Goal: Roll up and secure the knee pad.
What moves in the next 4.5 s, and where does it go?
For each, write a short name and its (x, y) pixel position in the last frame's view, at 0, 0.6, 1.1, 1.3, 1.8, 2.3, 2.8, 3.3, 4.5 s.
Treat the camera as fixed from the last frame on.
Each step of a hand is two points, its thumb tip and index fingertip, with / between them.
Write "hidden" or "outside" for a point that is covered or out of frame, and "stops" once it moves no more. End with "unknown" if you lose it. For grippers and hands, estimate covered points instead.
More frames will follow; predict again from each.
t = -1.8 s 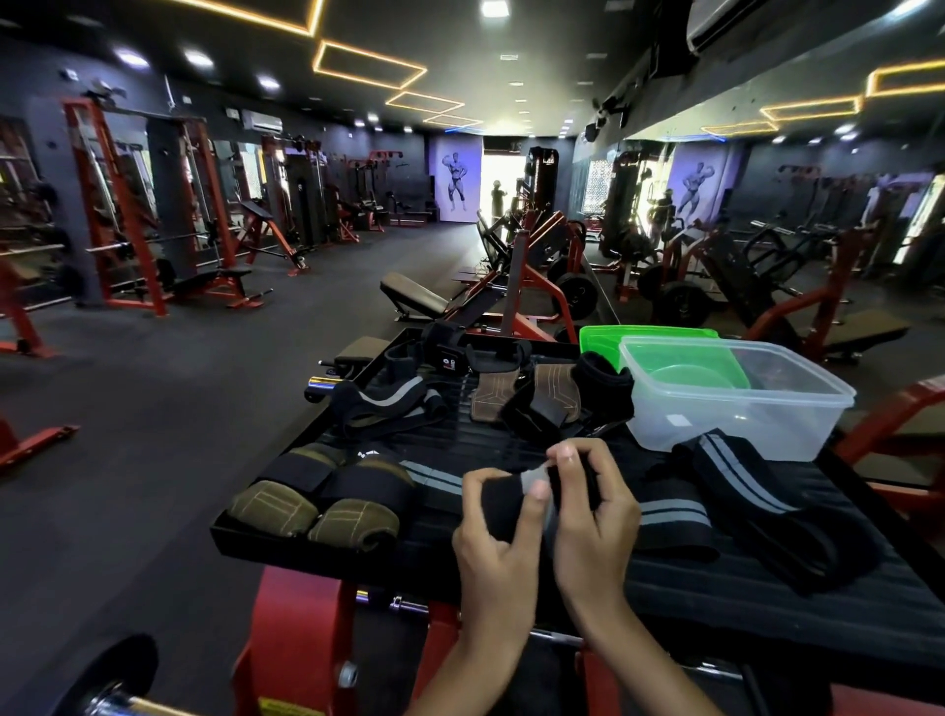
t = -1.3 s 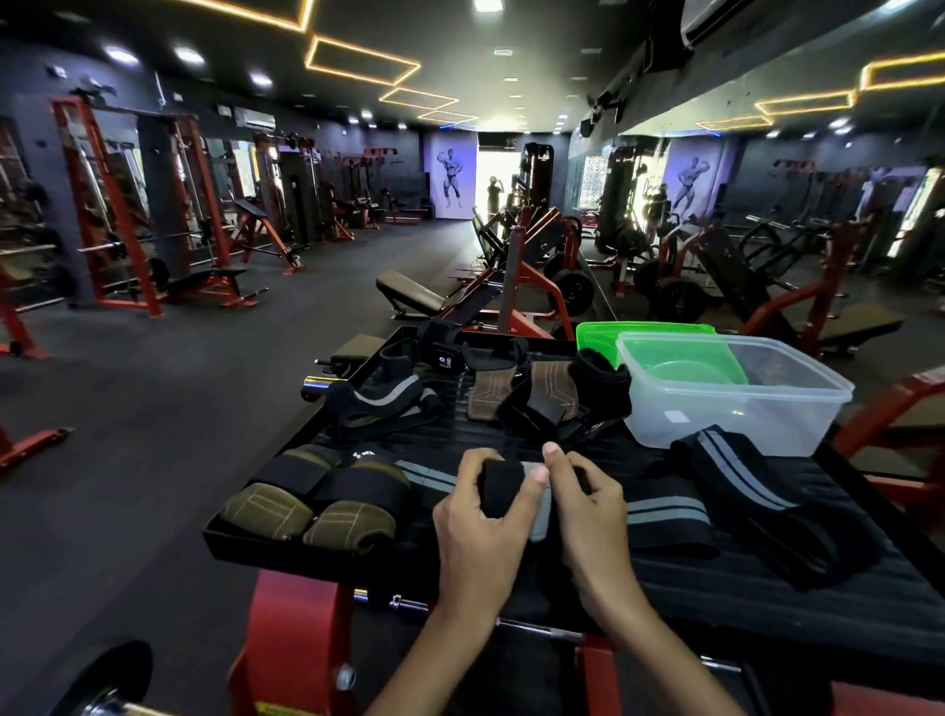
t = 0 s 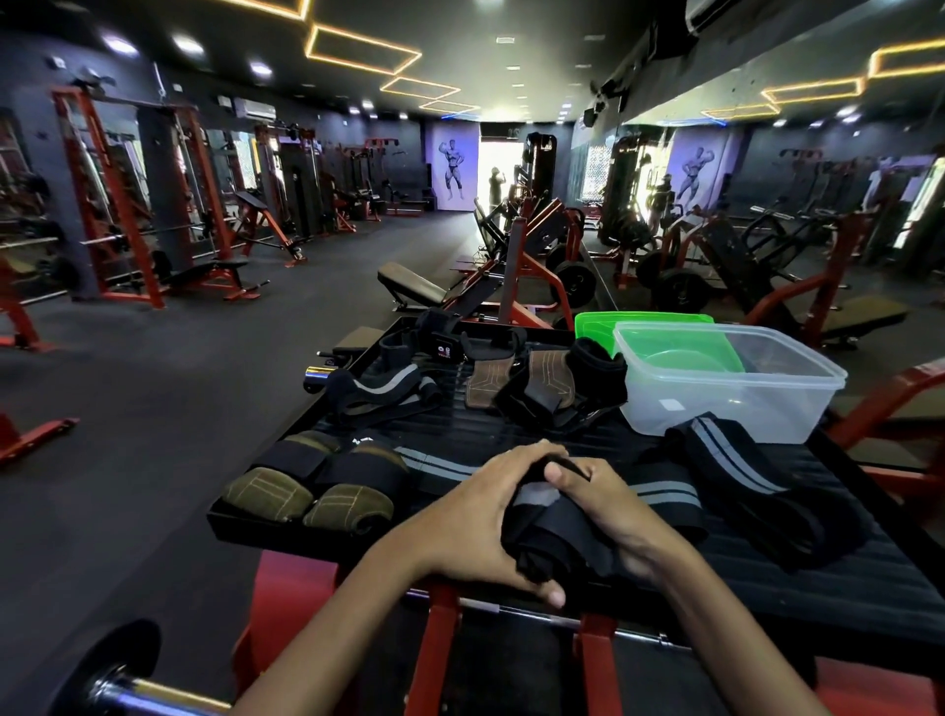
black knee wrap with single gray stripe: (549, 520) (539, 505) (547, 509) (551, 512) (553, 505) (559, 498) (552, 495) (554, 498) (545, 508)
left hand: (564, 600)/(566, 438) (558, 561)/(535, 455) (584, 573)/(546, 444) (578, 615)/(548, 428) (545, 545)/(535, 450) (611, 549)/(555, 433) (600, 552)/(550, 437) (601, 555)/(558, 448) (544, 465)/(550, 485)
right hand: (529, 474)/(520, 495) (569, 497)/(567, 482) (577, 522)/(530, 497) (564, 513)/(554, 484) (538, 521)/(565, 536) (567, 484)/(540, 473) (567, 485)/(538, 470) (558, 515)/(548, 470) (545, 504)/(544, 497)

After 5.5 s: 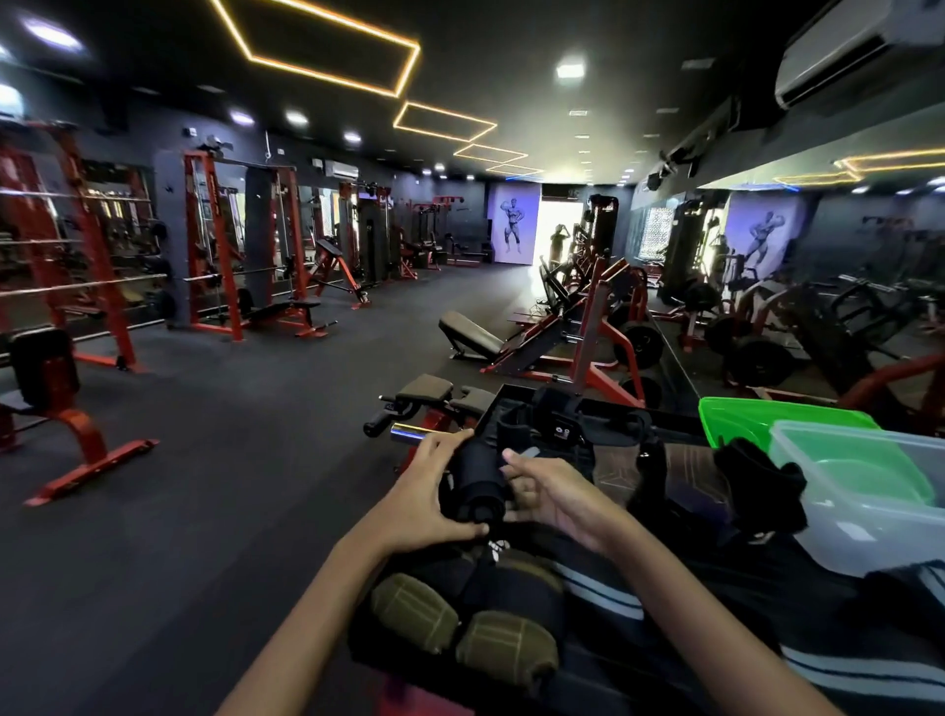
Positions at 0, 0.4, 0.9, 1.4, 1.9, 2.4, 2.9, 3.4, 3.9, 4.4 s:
black knee wrap with single gray stripe: (477, 481) (455, 488) (458, 484) (470, 499) (458, 501) stops
black knee wrap with single gray stripe: (523, 452) (514, 476) (531, 463) (555, 466) (553, 458) (536, 482) (546, 462) (606, 503) (688, 544) (785, 607)
left hand: (488, 529)/(475, 431) (455, 517)/(463, 443) (459, 516)/(476, 449) (465, 538)/(492, 460) (451, 533)/(480, 461) (445, 513)/(480, 472) (525, 473)/(516, 441) (590, 449)/(601, 459) (613, 454)/(644, 471) (622, 494)/(624, 497)
right hand: (497, 465)/(493, 479) (519, 538)/(510, 529) (492, 495)/(490, 468) (583, 486)/(558, 463) (472, 510)/(478, 501) (522, 468)/(534, 458) (539, 467)/(557, 455) (652, 476)/(648, 487) (695, 522)/(686, 518) (944, 694)/(930, 666)

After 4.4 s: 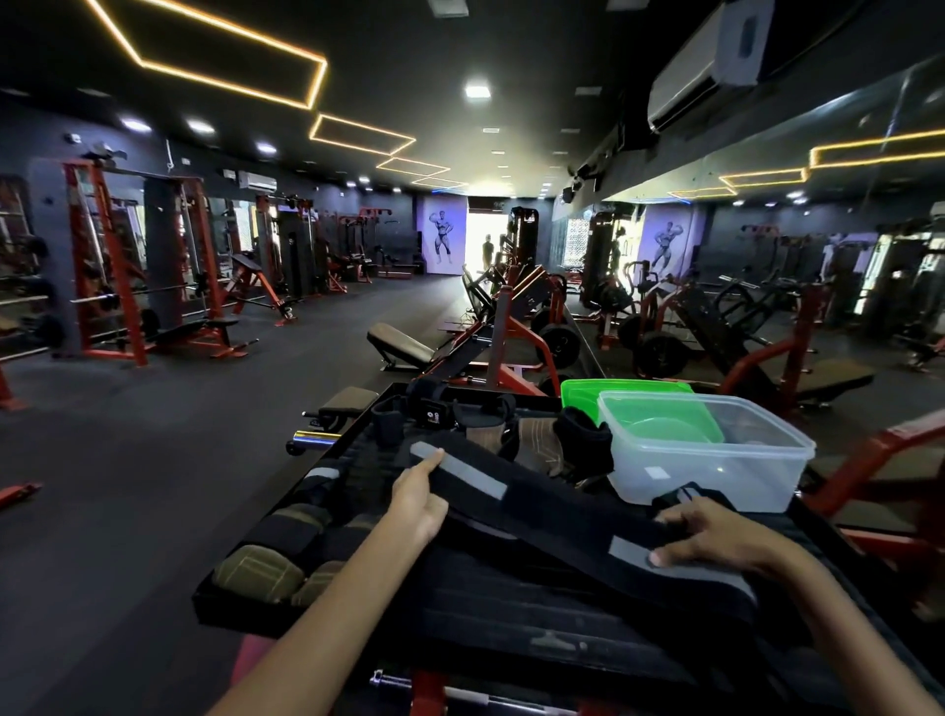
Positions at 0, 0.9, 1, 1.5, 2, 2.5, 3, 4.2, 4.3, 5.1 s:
black knee wrap with single gray stripe: (561, 524) (590, 507) (590, 506) (585, 505) (591, 510) (597, 536) (513, 480) (509, 557) (506, 554) (491, 545)
left hand: (450, 455)/(455, 458) (524, 512)/(548, 487) (521, 520)/(546, 487) (492, 472)/(480, 442) (565, 543)/(545, 471) (562, 458)/(565, 513) (486, 457)/(494, 441) (516, 610)/(517, 594) (508, 603)/(507, 594) (518, 608)/(498, 625)
right hand: (653, 565)/(654, 550) (537, 563)/(554, 582) (556, 552)/(567, 560) (678, 521)/(705, 526) (617, 477)/(608, 486) (619, 553)/(566, 506) (572, 582)/(550, 567) (531, 619)/(524, 616) (526, 612)/(528, 615) (517, 610)/(528, 616)

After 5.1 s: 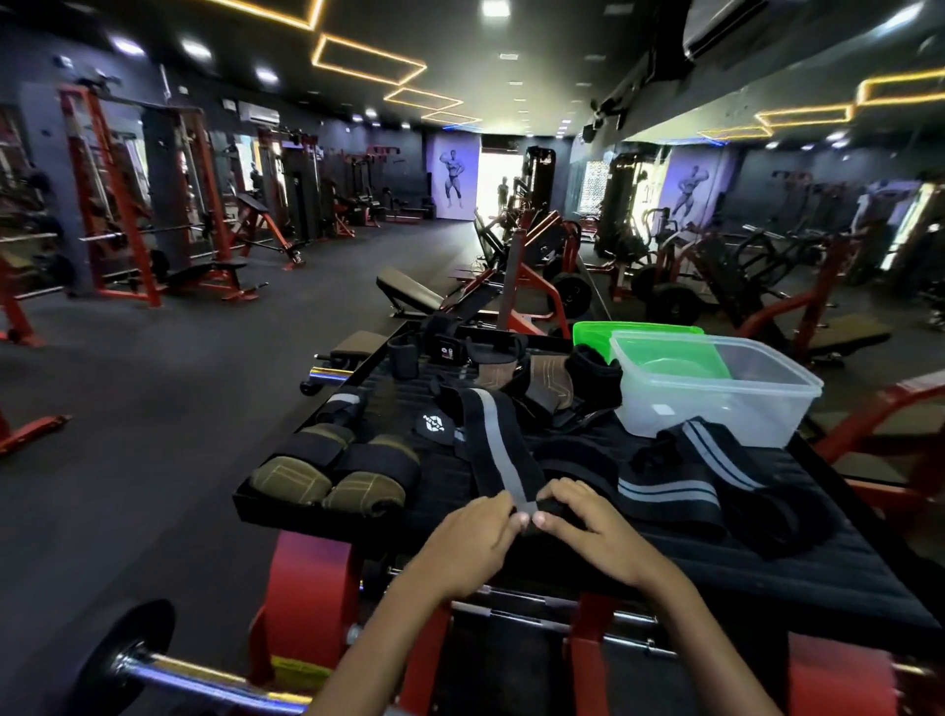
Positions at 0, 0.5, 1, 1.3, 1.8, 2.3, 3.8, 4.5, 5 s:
black knee wrap with single gray stripe: (505, 461) (500, 467) (507, 471) (508, 475) (509, 497) (518, 504) (527, 514) (531, 516) (537, 517)
left hand: (529, 514)/(510, 529) (526, 514)/(510, 517) (539, 529)/(531, 503) (534, 525)/(516, 520) (523, 517)/(527, 523) (531, 510)/(528, 513) (517, 505)/(518, 532) (513, 497)/(516, 544) (532, 501)/(532, 516)
right hand: (528, 516)/(538, 522) (533, 529)/(526, 508) (536, 516)/(535, 521) (534, 530)/(551, 536) (529, 511)/(526, 520) (533, 481)/(545, 522) (555, 488)/(555, 525) (551, 494)/(556, 536) (562, 488)/(563, 536)

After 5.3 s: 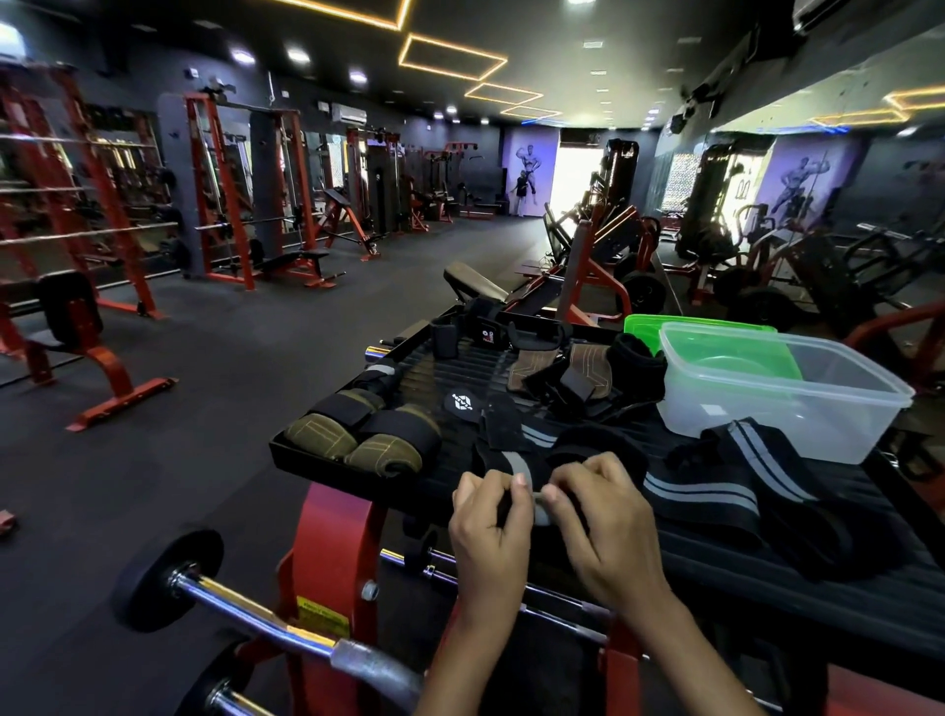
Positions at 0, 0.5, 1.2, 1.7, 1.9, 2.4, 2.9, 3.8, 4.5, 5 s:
black knee wrap with single gray stripe: (529, 489) (521, 489) (543, 488) (546, 494) (534, 494) (540, 507) (559, 522) (577, 508) (590, 500) (585, 503)
left hand: (521, 473)/(520, 502) (496, 470)/(498, 501) (532, 472)/(535, 505) (527, 475)/(535, 501) (504, 470)/(516, 497) (527, 484)/(533, 488) (545, 493)/(549, 489) (563, 470)/(562, 473) (591, 484)/(586, 464) (577, 469)/(575, 472)
right hand: (548, 480)/(554, 505) (588, 466)/(569, 457) (569, 469)/(569, 512) (568, 461)/(565, 501) (554, 477)/(554, 496) (575, 477)/(559, 501) (587, 473)/(570, 493) (587, 455)/(566, 488) (606, 443)/(588, 487) (616, 451)/(591, 483)

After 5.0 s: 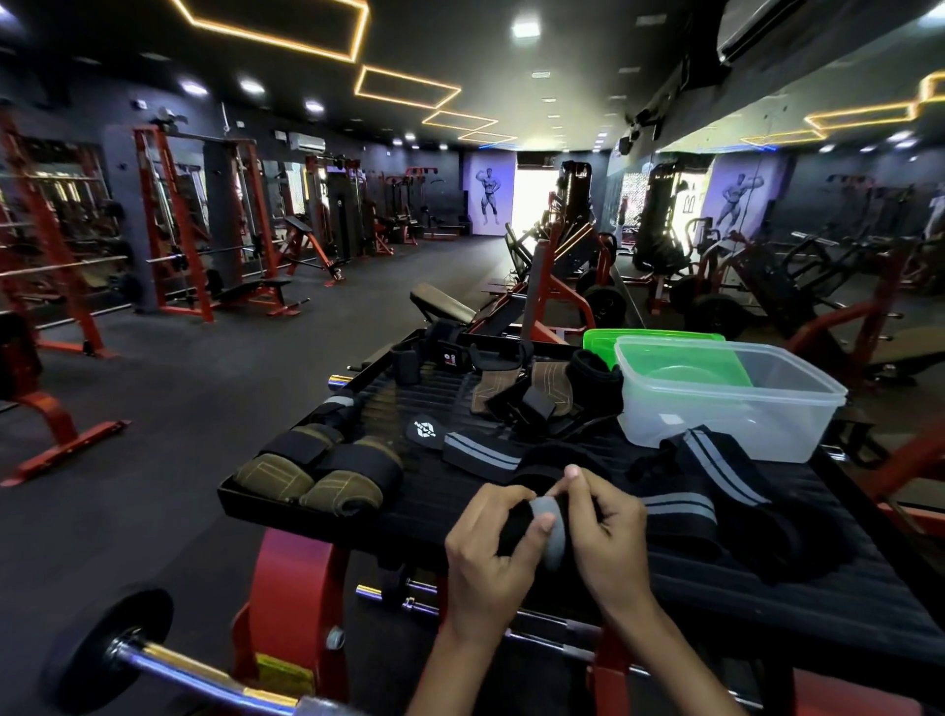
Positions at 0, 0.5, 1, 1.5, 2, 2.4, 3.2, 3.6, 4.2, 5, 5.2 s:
black knee wrap with single gray stripe: (543, 528) (540, 521) (542, 504) (542, 492) (542, 486) (550, 492) (551, 504) (546, 502) (546, 494) stops
left hand: (533, 495)/(533, 497) (519, 472)/(529, 481) (536, 456)/(539, 465) (536, 450)/(543, 463) (529, 442)/(535, 468) (558, 565)/(546, 430) (558, 558)/(548, 457) (549, 543)/(540, 447) (550, 543)/(546, 450) (555, 547)/(544, 443) (556, 545)/(532, 450)
right hand: (571, 472)/(551, 507) (552, 465)/(544, 484) (556, 465)/(545, 467) (539, 470)/(543, 460) (536, 473)/(541, 451) (548, 496)/(544, 464) (548, 500)/(559, 473) (555, 462)/(542, 433) (558, 454)/(548, 437) (537, 431)/(552, 440) (559, 438)/(566, 458)

